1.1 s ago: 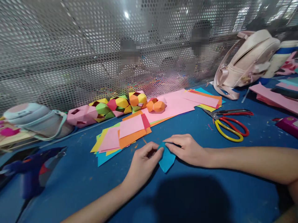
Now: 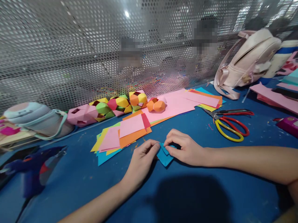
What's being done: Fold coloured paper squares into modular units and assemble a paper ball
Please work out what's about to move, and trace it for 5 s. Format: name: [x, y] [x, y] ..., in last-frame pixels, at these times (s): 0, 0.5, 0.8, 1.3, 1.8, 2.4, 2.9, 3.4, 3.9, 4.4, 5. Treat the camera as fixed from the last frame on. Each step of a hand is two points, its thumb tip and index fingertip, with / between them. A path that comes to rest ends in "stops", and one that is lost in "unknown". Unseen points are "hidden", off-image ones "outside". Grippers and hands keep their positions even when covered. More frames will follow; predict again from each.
folded blue paper unit: [165, 155] [164, 156] [162, 161] [164, 161] [164, 162] [162, 163] [164, 159] [161, 156] [159, 148] [162, 148] [166, 153]
left hand: [161, 144]/[162, 150] [159, 144]/[162, 150] [158, 146]/[160, 154] [159, 147]/[164, 153] [161, 148]/[165, 152] [161, 147]/[161, 155] [160, 149]/[162, 150] [156, 144]/[158, 147] [154, 143]/[152, 147] [160, 145]/[153, 150] [162, 149]/[155, 155]
right hand: [168, 148]/[166, 150] [167, 148]/[169, 150] [166, 154]/[169, 155] [168, 151]/[171, 155] [168, 152]/[170, 155] [165, 157]/[170, 156] [165, 152]/[169, 155] [167, 138]/[167, 150] [166, 139]/[169, 149] [166, 143]/[168, 144] [165, 144]/[165, 144]

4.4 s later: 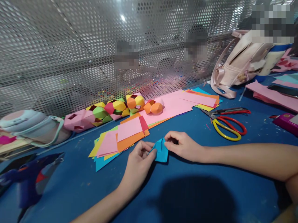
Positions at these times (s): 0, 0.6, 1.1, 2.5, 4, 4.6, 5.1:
folded blue paper unit: [160, 151] [164, 155] [161, 152] [165, 158] [164, 158] [165, 146] [168, 157]
left hand: [157, 148]/[151, 153] [160, 152]/[153, 158] [160, 148]/[158, 142] [163, 150]/[167, 148] [161, 148]/[163, 153] [157, 144]/[159, 142] [163, 146]/[169, 149]
right hand: [164, 145]/[166, 146] [163, 146]/[163, 146] [163, 144]/[166, 148] [164, 145]/[165, 149] [164, 148]/[167, 153] [168, 136]/[169, 140] [166, 146]/[168, 149]

